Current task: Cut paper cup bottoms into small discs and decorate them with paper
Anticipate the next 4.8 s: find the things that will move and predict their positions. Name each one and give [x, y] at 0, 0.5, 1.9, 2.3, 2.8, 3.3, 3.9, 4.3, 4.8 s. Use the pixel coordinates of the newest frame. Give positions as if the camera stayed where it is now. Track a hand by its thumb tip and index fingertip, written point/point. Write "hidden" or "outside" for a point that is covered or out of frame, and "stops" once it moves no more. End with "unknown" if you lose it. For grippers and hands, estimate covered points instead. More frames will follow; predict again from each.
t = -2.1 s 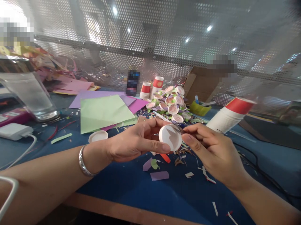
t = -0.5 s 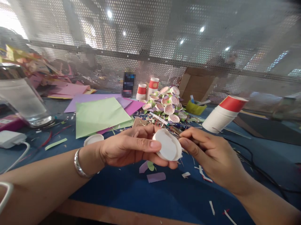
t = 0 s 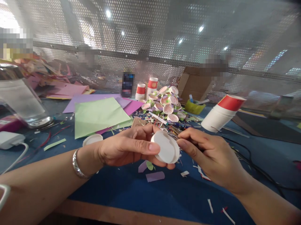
white paper cup bottom: [166, 147] [161, 137] [163, 139] [163, 138] [161, 135] [162, 139] [163, 140] [162, 138] [150, 131]
left hand: [160, 149]/[171, 143] [163, 148]/[166, 128] [172, 162]/[158, 133] [171, 149]/[162, 133] [166, 144]/[163, 133] [169, 152]/[163, 134] [169, 153]/[159, 136] [167, 147]/[162, 133] [156, 142]/[156, 122]
right hand: [175, 141]/[176, 148] [182, 131]/[183, 143] [176, 137]/[177, 148] [176, 137]/[177, 147] [176, 135]/[177, 147] [176, 136]/[177, 146] [175, 137]/[177, 147] [175, 135]/[177, 146] [173, 132]/[176, 142]

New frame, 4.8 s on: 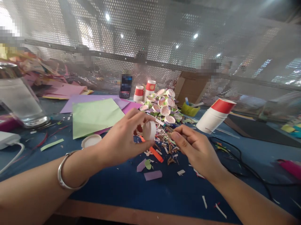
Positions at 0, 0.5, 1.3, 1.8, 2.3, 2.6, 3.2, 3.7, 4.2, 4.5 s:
white paper cup bottom: [149, 131] [137, 126] [139, 141] [158, 147] [158, 150] [156, 150] [157, 145] [159, 145] [157, 143] [150, 135]
white paper cup bottom: [91, 141] [91, 141] hidden hidden [91, 141] [103, 128] [149, 135] [126, 148] hidden hidden
small dark thread snips: [169, 131] [165, 148] [166, 145] [171, 138] [171, 140] [171, 140] [171, 136] [172, 138] [170, 136] [167, 137]
left hand: [155, 141]/[155, 123] [140, 131]/[145, 120] [135, 143]/[149, 133] [148, 132]/[149, 130] [90, 135]/[90, 136] [98, 123]/[95, 124] [152, 139]/[154, 131] [132, 141]/[135, 144] [159, 147]/[157, 129] [157, 139]/[155, 126]
right hand: [171, 132]/[173, 141] [156, 154]/[165, 153] [157, 150]/[162, 148] [161, 139]/[163, 141] [159, 142]/[162, 145] [159, 142]/[161, 145] [159, 138]/[161, 141] [159, 137]/[162, 141] [159, 135]/[161, 139] [157, 138]/[158, 139]

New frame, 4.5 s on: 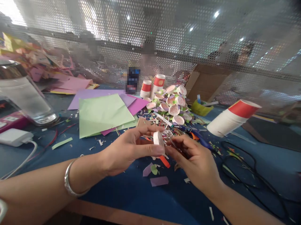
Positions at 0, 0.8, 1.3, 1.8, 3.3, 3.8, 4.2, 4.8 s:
white paper cup bottom: [159, 143] [155, 137] [155, 140] [155, 142] [155, 143] [157, 161] [156, 164] [159, 161]
small dark thread snips: [176, 146] [168, 152] [168, 156] [171, 151] [173, 149] [179, 153] [176, 152] [177, 150]
left hand: [167, 151]/[164, 132] [158, 149]/[160, 128] [154, 150]/[163, 131] [154, 154]/[163, 133] [158, 153]/[164, 137] [172, 163]/[168, 173] [164, 166]/[157, 172] [168, 164]/[160, 168]
right hand: [166, 147]/[167, 146] [166, 154]/[165, 159] [165, 157]/[166, 163] [168, 153]/[171, 165] [175, 154]/[174, 162] [167, 154]/[170, 156] [162, 161]/[165, 162] [170, 157]/[169, 157]

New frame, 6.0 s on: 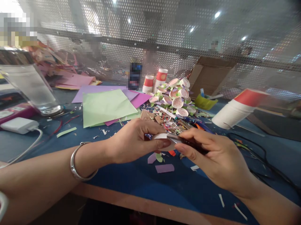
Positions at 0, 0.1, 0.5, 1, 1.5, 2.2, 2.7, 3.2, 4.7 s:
white paper cup bottom: [163, 141] [163, 141] [162, 141] [162, 141] [164, 141] [164, 140] [162, 138] [163, 141] [162, 131]
small dark thread snips: [185, 142] [185, 142] [185, 142] [185, 142] [186, 141] [183, 135] [183, 138] [183, 142] [188, 134]
left hand: [173, 144]/[172, 149] [172, 144]/[171, 150] [171, 142]/[164, 151] [170, 142]/[157, 153] [170, 142]/[161, 152] [173, 137]/[166, 138] [169, 139]/[168, 143] [171, 142]/[164, 150] [166, 128]/[154, 125]
right hand: [175, 145]/[175, 146] [175, 146]/[175, 147] [175, 145]/[175, 147] [175, 146]/[175, 148] [176, 142]/[178, 150] [172, 138]/[175, 139] [173, 141]/[175, 143] [172, 144]/[175, 150] [186, 121]/[177, 133]

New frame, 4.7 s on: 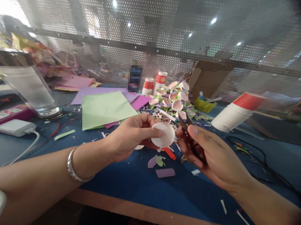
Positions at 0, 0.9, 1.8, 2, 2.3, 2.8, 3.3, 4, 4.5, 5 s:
white paper cup bottom: [163, 134] [160, 130] [167, 140] [166, 140] [173, 142] [165, 141] [158, 126] [159, 120] [161, 121] [157, 120]
small dark thread snips: [190, 138] [189, 131] [182, 130] [177, 127] [170, 126] [172, 127] [176, 125] [174, 123] [176, 125] [174, 127]
left hand: [166, 132]/[154, 128] [166, 129]/[152, 127] [175, 132]/[158, 136] [169, 122]/[161, 139] [172, 129]/[161, 139] [165, 123]/[159, 132] [155, 119]/[158, 117] [158, 125]/[160, 112] [163, 132]/[163, 114] [162, 131]/[164, 113]
right hand: [187, 125]/[178, 137] [175, 135]/[173, 135] [171, 138]/[172, 139] [168, 135]/[170, 138] [162, 131]/[165, 137] [158, 129]/[162, 133] [164, 127]/[165, 127] [174, 120]/[171, 126] [175, 122]/[169, 130] [172, 126]/[167, 131]

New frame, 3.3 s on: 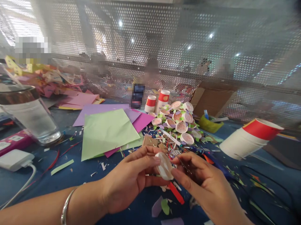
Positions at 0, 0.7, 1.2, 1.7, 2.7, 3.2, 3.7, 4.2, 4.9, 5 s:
small dark thread snips: [184, 166] [182, 166] [184, 168] [182, 169] [185, 189] [186, 187] [184, 185] [184, 181] [185, 183] [185, 184]
left hand: [161, 158]/[163, 154] [164, 174]/[166, 151] [170, 184]/[169, 155] [169, 185]/[171, 153] [162, 176]/[169, 155] [159, 177]/[169, 157] [166, 179]/[168, 157] [163, 180]/[169, 160] [163, 178]/[170, 164] [163, 181]/[172, 167]
right hand: [171, 168]/[171, 164] [183, 166]/[178, 166] [184, 167]/[176, 171] [180, 172]/[174, 172] [173, 190]/[178, 200] [173, 187]/[180, 201] [174, 186]/[178, 197] [176, 182]/[180, 195] [176, 184]/[183, 199] [176, 186]/[182, 201]

